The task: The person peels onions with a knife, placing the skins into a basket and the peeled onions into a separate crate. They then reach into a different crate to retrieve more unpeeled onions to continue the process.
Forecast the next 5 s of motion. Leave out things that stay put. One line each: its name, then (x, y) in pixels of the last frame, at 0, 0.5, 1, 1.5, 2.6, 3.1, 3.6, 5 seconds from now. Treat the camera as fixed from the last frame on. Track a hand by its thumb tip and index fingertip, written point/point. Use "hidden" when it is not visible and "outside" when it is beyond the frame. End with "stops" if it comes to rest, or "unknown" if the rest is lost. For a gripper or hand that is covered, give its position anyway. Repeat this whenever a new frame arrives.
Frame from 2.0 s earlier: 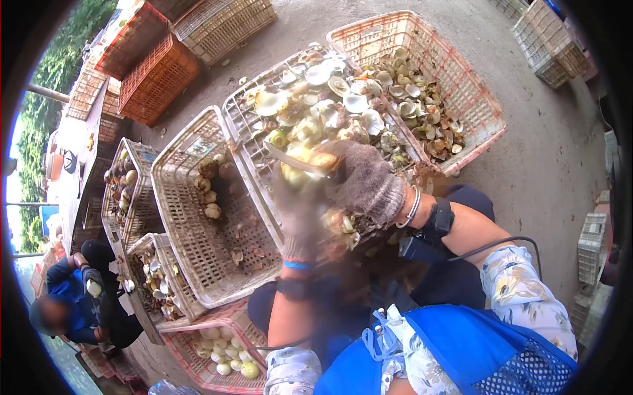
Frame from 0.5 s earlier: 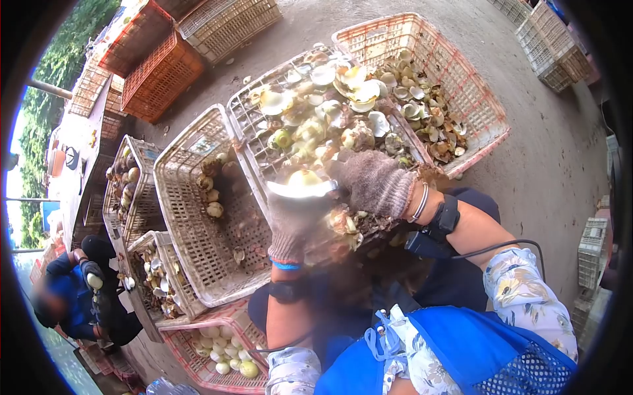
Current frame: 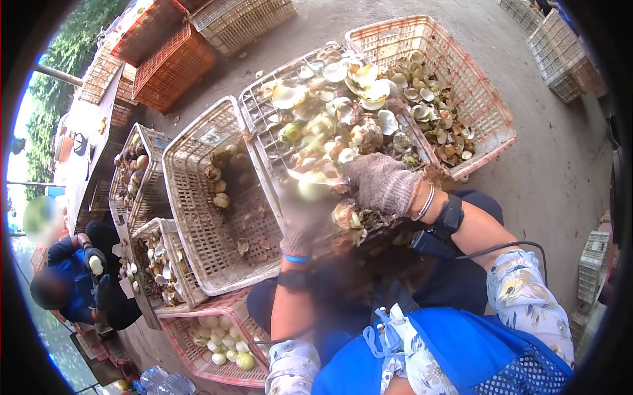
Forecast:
curved knife: (324, 180) (333, 156) (320, 165) (333, 155) (340, 153) (342, 151) (351, 144) (342, 138)
pale yellow onion: (310, 188) (226, 223) hidden hidden hidden hidden hidden hidden
golden onion: hidden hidden hidden hidden (217, 159) (217, 159) (217, 159) (249, 190)
reddish brown onion: hidden hidden (237, 159) (237, 159) (265, 236) (275, 251) stops
pale greenish onion: hidden hidden hidden hidden hidden (269, 196) (271, 220) (279, 224)
spotted yellow onion: (220, 186) (220, 186) (220, 186) (220, 186) (220, 186) (220, 186) (229, 194) hidden
small yellow onion: hidden hidden hidden hidden (207, 165) (207, 165) (212, 179) hidden
left hand: (334, 193)/(315, 173) (257, 221)/(219, 202) (200, 289)/(180, 283) (223, 155)/(209, 150) (254, 142)/(247, 139) (250, 168)/(247, 165) (211, 161)/(206, 162) (254, 195)/(255, 186)
right hand: (350, 190)/(348, 179) (352, 170)/(357, 163) (333, 178)/(338, 171) (334, 166)/(333, 158) (337, 166)/(334, 161) (341, 163)/(337, 158) (351, 163)/(346, 153) (342, 166)/(338, 149)

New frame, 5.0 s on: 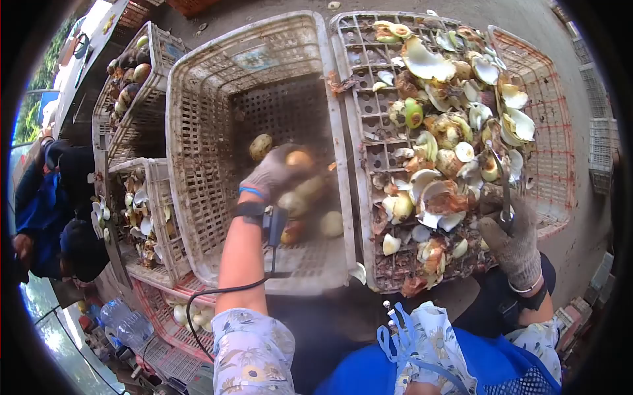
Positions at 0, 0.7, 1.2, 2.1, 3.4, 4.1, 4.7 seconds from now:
curved knife: (504, 188) (581, 256) hidden (556, 268) (481, 249) (534, 281) (583, 194)
golden onion: (299, 160) (542, 288) hidden (538, 287) (484, 278) (508, 303) (516, 266)
left hand: (309, 173)/(307, 155) (523, 316)/(569, 265) unknown
right hand: (487, 222)/(492, 196) (570, 295)/(549, 278) unknown

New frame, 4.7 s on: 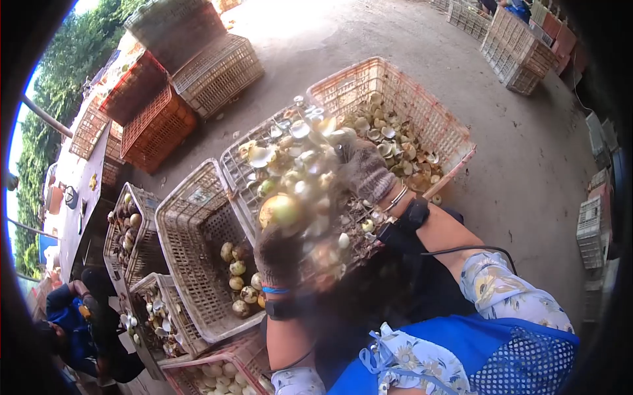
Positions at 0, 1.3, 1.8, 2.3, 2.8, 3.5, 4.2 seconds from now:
curved knife: (331, 143) (324, 148) (305, 186) (298, 212) (298, 217) (310, 165) (306, 207)
golden onion: (281, 214) (299, 212) (281, 208) (284, 204) (290, 217) (288, 208) (276, 205)
left hand: (297, 224)/(293, 207) (318, 220)/(300, 191) (304, 221)/(283, 197) (307, 214)/(282, 192) (307, 225)/(288, 204) (313, 219)/(277, 189) (294, 215)/(278, 192)
right hand: (329, 154)/(330, 144) (327, 162)/(334, 160) (325, 201)/(333, 190) (321, 216)/(317, 202) (319, 207)/(314, 194) (310, 204)/(302, 197) (310, 228)/(311, 215)

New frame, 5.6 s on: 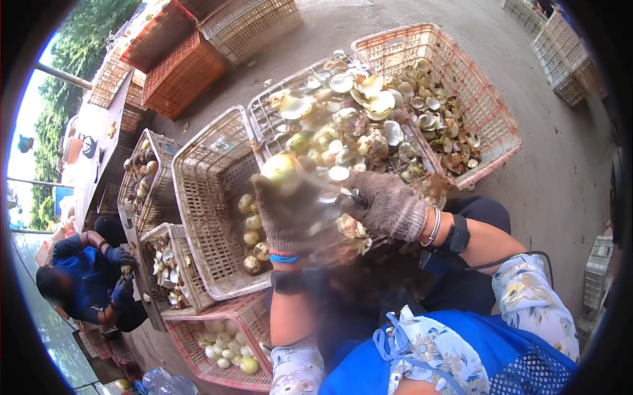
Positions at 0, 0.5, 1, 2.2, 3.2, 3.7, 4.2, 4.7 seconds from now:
curved knife: (328, 187) (322, 184) (351, 160) (332, 161) (362, 158) hidden hidden hidden
golden onion: (282, 173) (288, 171) (316, 176) (329, 183) (342, 185) (331, 177) (337, 178) (340, 163)
left hand: (253, 182)/(295, 159) (258, 174)/(290, 162) (329, 191)/(318, 169) (347, 191)/(337, 166) (357, 191)/(344, 165) (346, 198)/(341, 177) (352, 196)/(339, 160) (336, 172)/(351, 151)
right hand: (347, 207)/(349, 192) (348, 195)/(353, 184) (343, 186)/(340, 151) (354, 173)/(351, 155) (358, 175)/(358, 164) (347, 182)/(346, 150) (335, 161)/(336, 151) (384, 128)/(378, 103)

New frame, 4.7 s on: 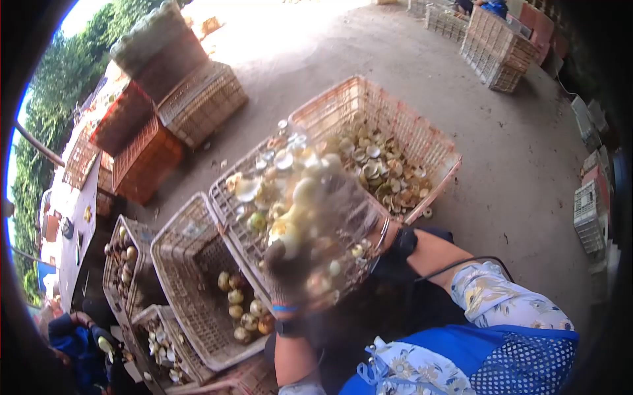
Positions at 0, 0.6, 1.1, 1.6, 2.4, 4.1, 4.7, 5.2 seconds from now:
curved knife: hidden hidden hidden (315, 177) (296, 191) (277, 242) (291, 241) (278, 243)
golden onion: (285, 236) (288, 244) (291, 239) (292, 237) (294, 247) hidden hidden hidden
mottled tan onion: hidden hidden hidden hidden hidden (211, 283) (232, 268) (234, 255)
left hand: (282, 245)/(293, 224) (301, 249)/(296, 236) (303, 245)/(298, 233) (305, 249)/(289, 222) (305, 250)/(292, 227) (217, 292)/(212, 277) (246, 276)/(230, 250) (251, 265)/(221, 235)
right hand: (311, 202)/(301, 184) (295, 252)/(293, 234) (299, 238)/(299, 223) (308, 195)/(308, 189) (298, 234)/(291, 223) (277, 258)/(269, 243) (296, 263)/(290, 245) (293, 257)/(288, 237)

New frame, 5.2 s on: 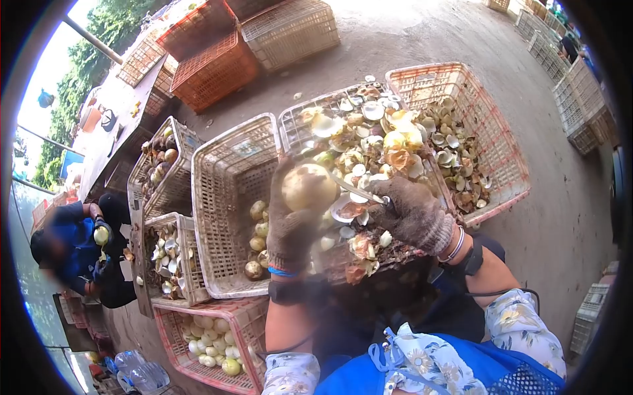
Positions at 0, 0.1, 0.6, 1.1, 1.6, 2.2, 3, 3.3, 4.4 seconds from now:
curved knife: (360, 192) (356, 200) (356, 207) (356, 209) (355, 203) (383, 189) (389, 165) (398, 162) (349, 218)
mottled tan onion: (309, 188) (315, 189) (312, 192) (321, 208) (320, 204) (354, 204) (365, 210) (343, 206) (344, 203)
left hand: (329, 206)/(297, 160) (335, 214)/(304, 161) (347, 220)/(297, 167) (346, 225)/(321, 180) (346, 218)/(322, 178) (359, 217)/(350, 185) (358, 214)/(355, 179) (359, 225)/(348, 196) (368, 221)/(361, 197)
right hand: (371, 213)/(373, 189) (371, 217)/(370, 193) (367, 222)/(368, 209) (370, 216)/(366, 194) (364, 242)/(355, 227) (369, 201)/(368, 194) (382, 200)/(376, 189) (383, 186)/(383, 186) (378, 214)/(380, 198)

